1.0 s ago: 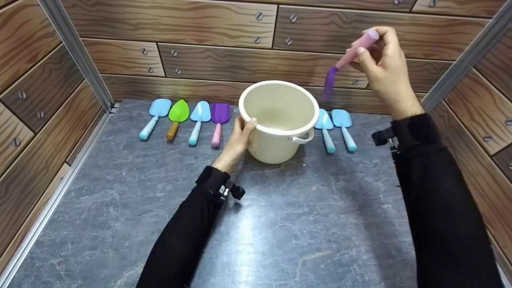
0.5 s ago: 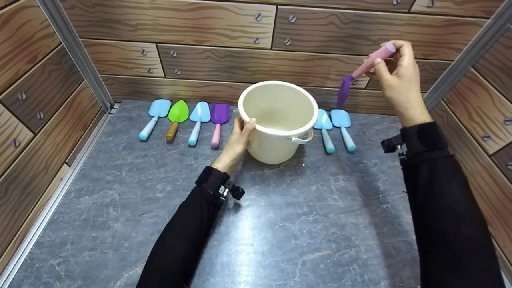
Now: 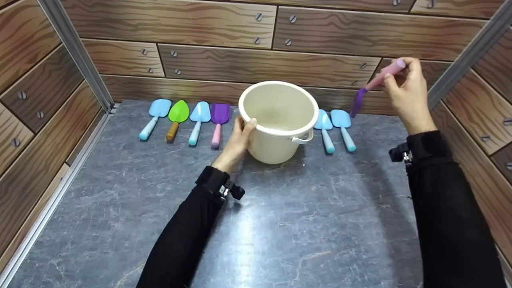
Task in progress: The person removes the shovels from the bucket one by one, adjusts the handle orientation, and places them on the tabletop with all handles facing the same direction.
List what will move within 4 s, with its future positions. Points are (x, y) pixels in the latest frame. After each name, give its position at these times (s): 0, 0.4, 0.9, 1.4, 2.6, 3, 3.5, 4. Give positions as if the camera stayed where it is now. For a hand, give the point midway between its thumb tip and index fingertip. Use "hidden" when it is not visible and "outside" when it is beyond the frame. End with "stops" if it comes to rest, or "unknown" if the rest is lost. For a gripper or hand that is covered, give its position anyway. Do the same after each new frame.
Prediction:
purple shovel with pink handle: (372, 84) (377, 93) (380, 103) (380, 115) (379, 124) (380, 126) (372, 128) (366, 131)
right hand: (391, 77) (395, 86) (394, 98) (393, 110) (391, 118) (392, 118) (379, 133) (373, 143)

